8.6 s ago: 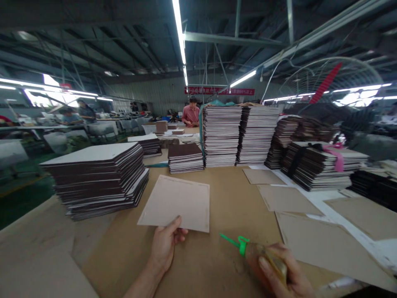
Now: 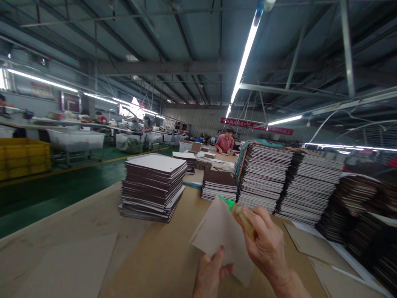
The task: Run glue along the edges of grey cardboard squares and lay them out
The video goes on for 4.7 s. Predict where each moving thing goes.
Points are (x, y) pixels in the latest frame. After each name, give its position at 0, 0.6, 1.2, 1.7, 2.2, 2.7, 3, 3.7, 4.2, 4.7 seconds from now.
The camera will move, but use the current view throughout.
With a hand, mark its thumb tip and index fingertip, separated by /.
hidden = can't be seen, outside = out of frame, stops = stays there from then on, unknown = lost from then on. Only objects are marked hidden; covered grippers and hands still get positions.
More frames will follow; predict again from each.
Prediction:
glue bottle with green nozzle: (243, 218) (243, 220) (247, 220) (253, 226) (263, 229) (277, 240) (280, 244) (283, 243) (292, 255) (298, 261)
left hand: (225, 245)/(224, 242) (224, 245)/(223, 241) (225, 245)/(223, 243) (227, 248)/(224, 245) (227, 249)/(226, 247) (226, 250)/(225, 245) (228, 249)/(227, 248) stops
right hand: (244, 225)/(238, 215) (244, 228)/(236, 218) (248, 224)/(243, 215) (255, 226)/(250, 222) (265, 230)/(262, 228) (276, 237)/(274, 238) (280, 243)/(278, 244) (281, 242)/(279, 241) (290, 252)/(288, 254) (296, 259)/(293, 257)

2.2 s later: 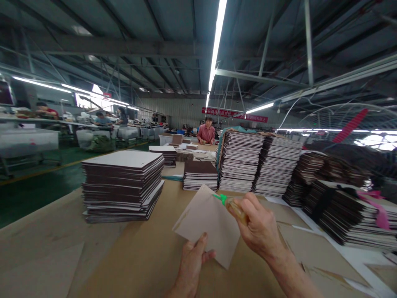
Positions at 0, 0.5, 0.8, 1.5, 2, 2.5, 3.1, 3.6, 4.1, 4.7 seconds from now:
glue bottle with green nozzle: (236, 209) (247, 217) (250, 220) (252, 219) (260, 227) (265, 230) (268, 231) (270, 233) (268, 242) (266, 240)
right hand: (237, 210)/(235, 209) (246, 215)/(245, 216) (250, 219)/(249, 220) (251, 218)/(249, 217) (258, 225)/(257, 227) (263, 229)/(261, 229) (263, 229)/(264, 231) (269, 234)/(268, 231) (267, 242)/(264, 238) (266, 242)/(265, 238)

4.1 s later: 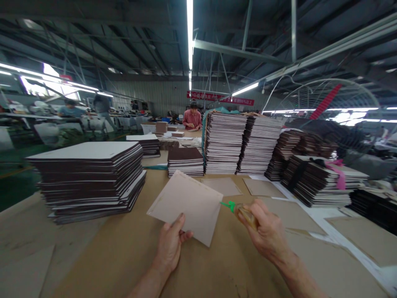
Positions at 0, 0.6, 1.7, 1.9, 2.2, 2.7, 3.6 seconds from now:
glue bottle with green nozzle: (246, 215) (244, 214) (233, 244) (235, 244) (236, 243) (238, 237) (237, 245)
right hand: (244, 215)/(242, 212) (244, 216)/(243, 212) (240, 249)/(228, 243) (239, 252)/(228, 244) (240, 247)/(230, 240) (242, 245)/(233, 239) (239, 248)/(232, 243)

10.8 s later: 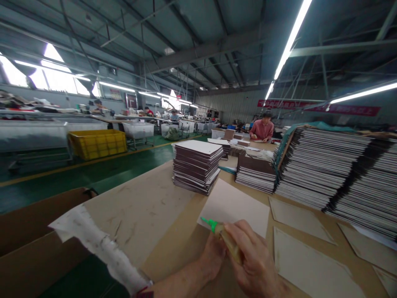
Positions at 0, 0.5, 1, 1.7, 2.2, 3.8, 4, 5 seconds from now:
glue bottle with green nozzle: (230, 240) (233, 239) (238, 241) (245, 238) (241, 240) (245, 239) (256, 222) (256, 214)
grey cardboard square: (236, 210) (238, 209) (239, 212) (240, 212) (239, 212) hidden (234, 218) (233, 220)
left hand: (232, 233)/(230, 238) (231, 235)/(230, 234) (238, 236)/(237, 235) (240, 234)/(243, 233) (242, 235)/(243, 234) unknown
right hand: (234, 243)/(224, 225) (236, 248)/(225, 228) (239, 245)/(233, 229) (248, 245)/(238, 227) (248, 243)/(239, 225) (247, 245)/(238, 228) (258, 225)/(255, 214) (262, 217)/(255, 203)

